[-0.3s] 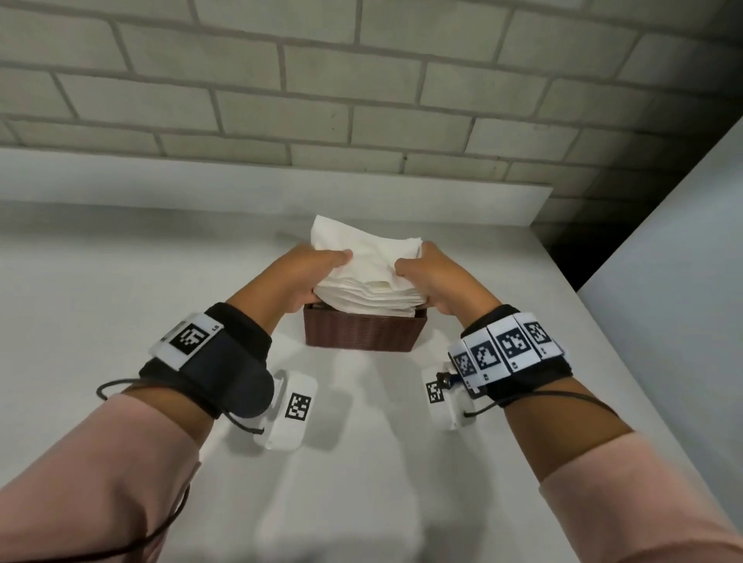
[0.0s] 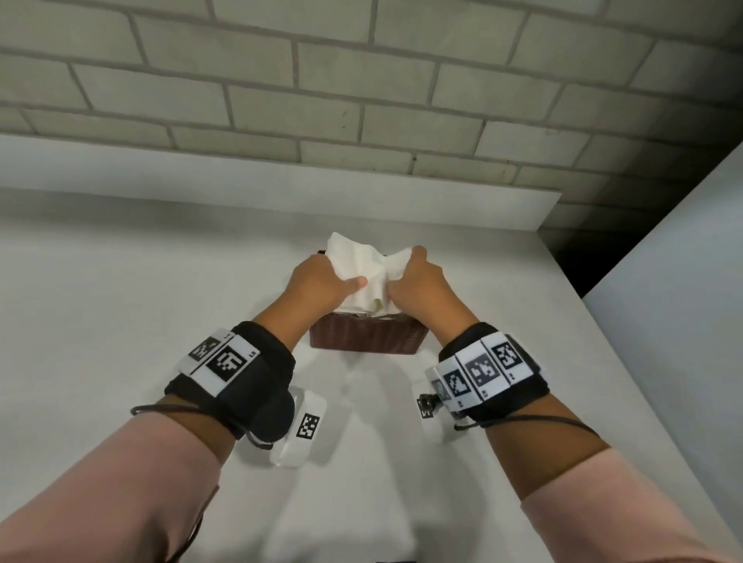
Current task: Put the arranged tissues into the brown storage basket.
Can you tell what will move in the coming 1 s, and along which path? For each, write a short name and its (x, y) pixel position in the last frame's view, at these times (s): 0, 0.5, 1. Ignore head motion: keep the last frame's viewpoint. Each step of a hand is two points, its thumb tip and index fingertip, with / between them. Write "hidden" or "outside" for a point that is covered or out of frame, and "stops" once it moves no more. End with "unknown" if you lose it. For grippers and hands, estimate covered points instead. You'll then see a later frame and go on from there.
left hand: (367, 275)/(337, 269) (325, 279)/(316, 248) (373, 324)/(358, 280)
right hand: (393, 281)/(410, 254) (395, 286)/(409, 262) (377, 300)/(371, 279)

